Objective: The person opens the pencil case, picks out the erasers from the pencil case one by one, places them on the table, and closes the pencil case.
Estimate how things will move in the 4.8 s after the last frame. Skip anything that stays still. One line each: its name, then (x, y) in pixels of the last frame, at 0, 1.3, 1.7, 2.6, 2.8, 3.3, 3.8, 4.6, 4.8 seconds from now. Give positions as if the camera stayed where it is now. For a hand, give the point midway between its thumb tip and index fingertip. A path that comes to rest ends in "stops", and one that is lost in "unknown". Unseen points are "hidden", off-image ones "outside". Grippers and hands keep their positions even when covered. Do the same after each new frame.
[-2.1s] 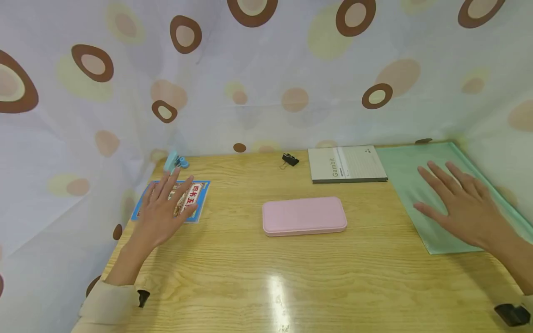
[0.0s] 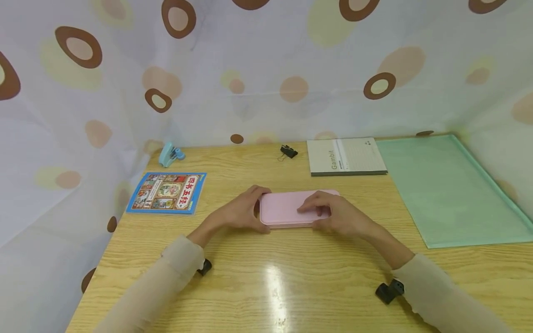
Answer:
pink pencil case: (300, 209) (298, 205) (299, 204) (298, 203) (298, 203) (300, 205) (301, 202) (302, 194) (301, 195)
left hand: (277, 210) (276, 204) (277, 203) (276, 203) (276, 204) (276, 206) (276, 206) (272, 196) (272, 198)
right hand: (310, 217) (307, 210) (308, 209) (308, 207) (308, 206) (324, 186) (326, 173) (339, 163) (339, 164)

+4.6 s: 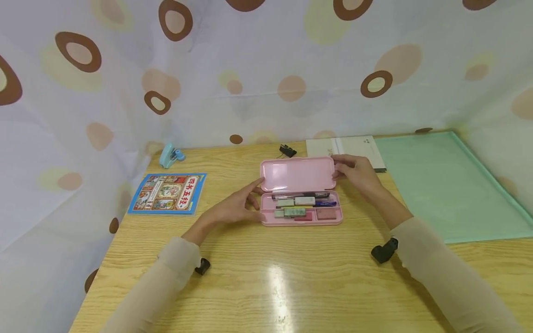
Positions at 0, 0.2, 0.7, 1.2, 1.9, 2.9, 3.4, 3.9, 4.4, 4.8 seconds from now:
white eraser: (305, 201) (305, 201) (305, 201) (305, 201) (308, 201) (352, 182) stops
right hand: (338, 161) (338, 163) (329, 179) (315, 197) (317, 200) (359, 180) (357, 181) (331, 188) (303, 198) (294, 200)

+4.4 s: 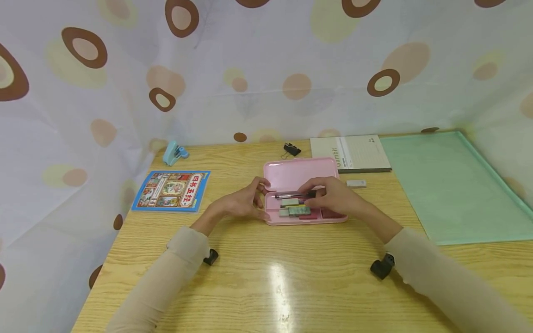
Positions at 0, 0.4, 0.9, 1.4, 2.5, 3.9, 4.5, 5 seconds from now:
pale green eraser: (290, 202) (289, 202) (288, 199) (321, 185) (377, 182) stops
green patterned eraser: (300, 210) (300, 210) (300, 210) (300, 210) (300, 210) (299, 211) (313, 202) (355, 188)
right hand: (307, 197) (298, 199) (298, 200) (330, 182) (380, 177) (305, 208) (320, 201) (358, 189)

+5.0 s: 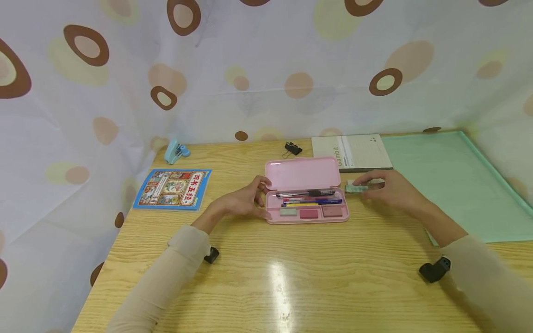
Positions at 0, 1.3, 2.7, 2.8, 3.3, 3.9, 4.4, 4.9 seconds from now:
light pink eraser: (332, 211) (332, 211) (332, 212) (332, 212) (332, 214) (337, 208) (371, 193) (386, 195)
right hand: (360, 189) (346, 205) (343, 208) (342, 209) (338, 210) (343, 203) (375, 189) (392, 189)

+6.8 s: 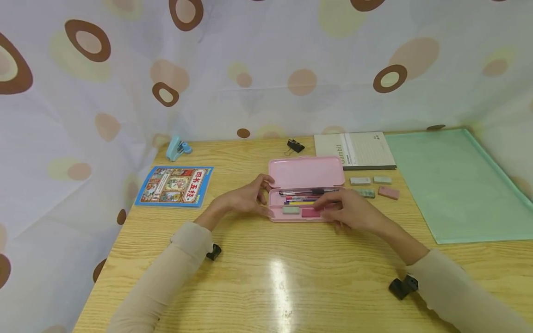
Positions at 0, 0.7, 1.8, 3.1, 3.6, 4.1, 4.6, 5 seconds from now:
dark pink eraser: (311, 213) (310, 213) (319, 208) (365, 207) stops
right hand: (322, 209) (317, 210) (326, 202) (372, 202) (371, 192) (329, 203) (303, 212) (303, 210)

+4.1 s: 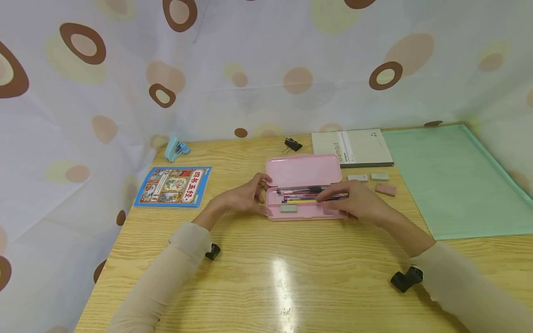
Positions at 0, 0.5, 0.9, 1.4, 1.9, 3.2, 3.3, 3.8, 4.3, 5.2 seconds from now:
pale gray-green eraser: (288, 208) (288, 208) (289, 210) (287, 212) (286, 212) (378, 198) (385, 200) (389, 205) stops
right hand: (326, 201) (300, 210) (300, 209) (298, 211) (294, 210) (382, 192) (389, 194) (394, 198) (376, 181) (338, 150)

